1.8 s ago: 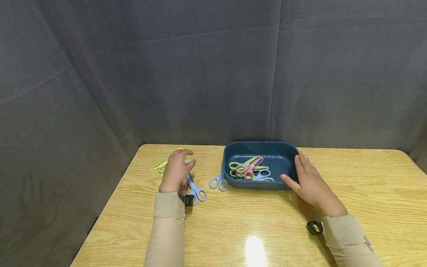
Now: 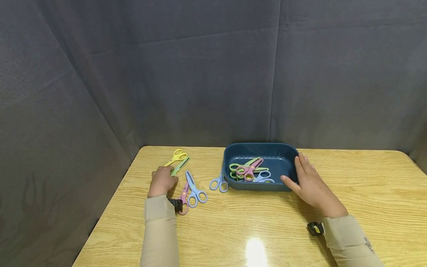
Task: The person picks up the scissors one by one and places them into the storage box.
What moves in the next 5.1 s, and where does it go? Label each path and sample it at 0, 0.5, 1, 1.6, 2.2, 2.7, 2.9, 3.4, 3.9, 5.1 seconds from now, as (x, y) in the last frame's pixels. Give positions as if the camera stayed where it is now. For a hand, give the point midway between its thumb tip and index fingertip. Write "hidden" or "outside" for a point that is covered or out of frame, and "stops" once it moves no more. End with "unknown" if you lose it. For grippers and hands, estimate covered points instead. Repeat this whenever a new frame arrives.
green scissors: (175, 171) (175, 171) (176, 171) (176, 171) (179, 171) (183, 168) (186, 167) (192, 161) (199, 158) (217, 155)
left hand: (178, 171) (178, 172) (178, 173) (180, 173) (182, 171) (188, 168) (191, 167) (195, 162) (201, 160) (217, 158)

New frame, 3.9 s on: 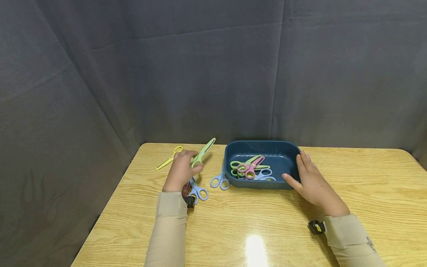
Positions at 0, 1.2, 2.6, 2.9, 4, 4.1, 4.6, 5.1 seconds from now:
green scissors: (199, 156) (219, 153) (236, 161) (239, 161) (239, 162) (239, 162) (245, 162) (244, 162)
left hand: (202, 157) (218, 155) (234, 162) (238, 163) stops

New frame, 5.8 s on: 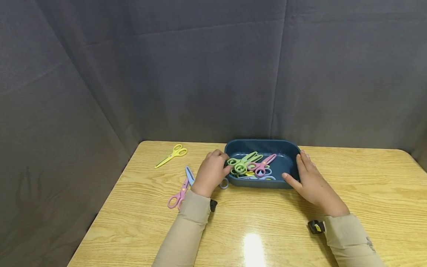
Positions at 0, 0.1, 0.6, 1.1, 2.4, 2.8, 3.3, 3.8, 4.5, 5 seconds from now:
yellow scissors: (172, 155) (172, 155) (172, 155) (172, 155) (171, 157) (171, 156) (171, 156) (177, 158) (180, 158) (184, 160)
left hand: (230, 161) (229, 160) (212, 155) (192, 153) (170, 162) (170, 164) (168, 166) (168, 167) (173, 166) (174, 167)

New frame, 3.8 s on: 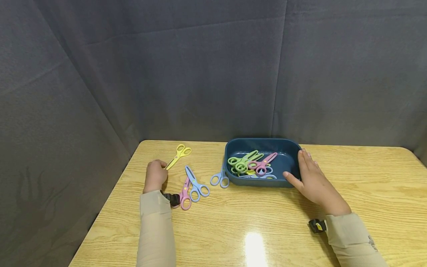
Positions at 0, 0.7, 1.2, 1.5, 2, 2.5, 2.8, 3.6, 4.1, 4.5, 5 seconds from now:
yellow scissors: (177, 157) (181, 157) (185, 159) (185, 158) (185, 158) (187, 156) (189, 155) (193, 150) (194, 146) (199, 144) (210, 144)
left hand: (169, 167) (173, 165) (175, 166) (175, 168) (176, 167) (179, 163) (180, 162) (184, 156) (184, 153) (189, 151) (198, 150)

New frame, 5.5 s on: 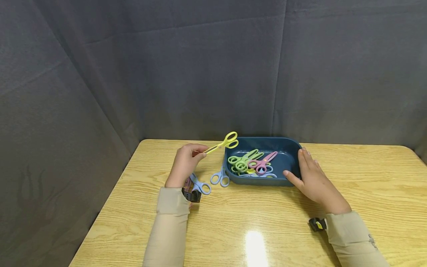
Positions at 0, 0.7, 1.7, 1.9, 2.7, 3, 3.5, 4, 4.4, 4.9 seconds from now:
yellow scissors: (222, 144) (236, 152) (256, 164) (258, 166) (258, 170) (258, 171) (263, 174) stops
left hand: (208, 150) (221, 154) (238, 162) (240, 164) (242, 167) (241, 167) (242, 168) (240, 166) (231, 161) (223, 165)

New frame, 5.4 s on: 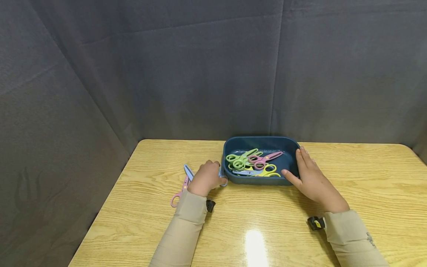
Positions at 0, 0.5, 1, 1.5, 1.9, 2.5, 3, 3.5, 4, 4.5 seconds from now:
light blue scissors: (220, 174) (223, 177) (223, 177) (223, 177) (222, 176) (220, 174) (219, 173) (217, 169) (215, 165) (215, 158)
left hand: (224, 173) (224, 178) (225, 178) (225, 177) (224, 177) (223, 180) (222, 179) (221, 174) (218, 169) (217, 164)

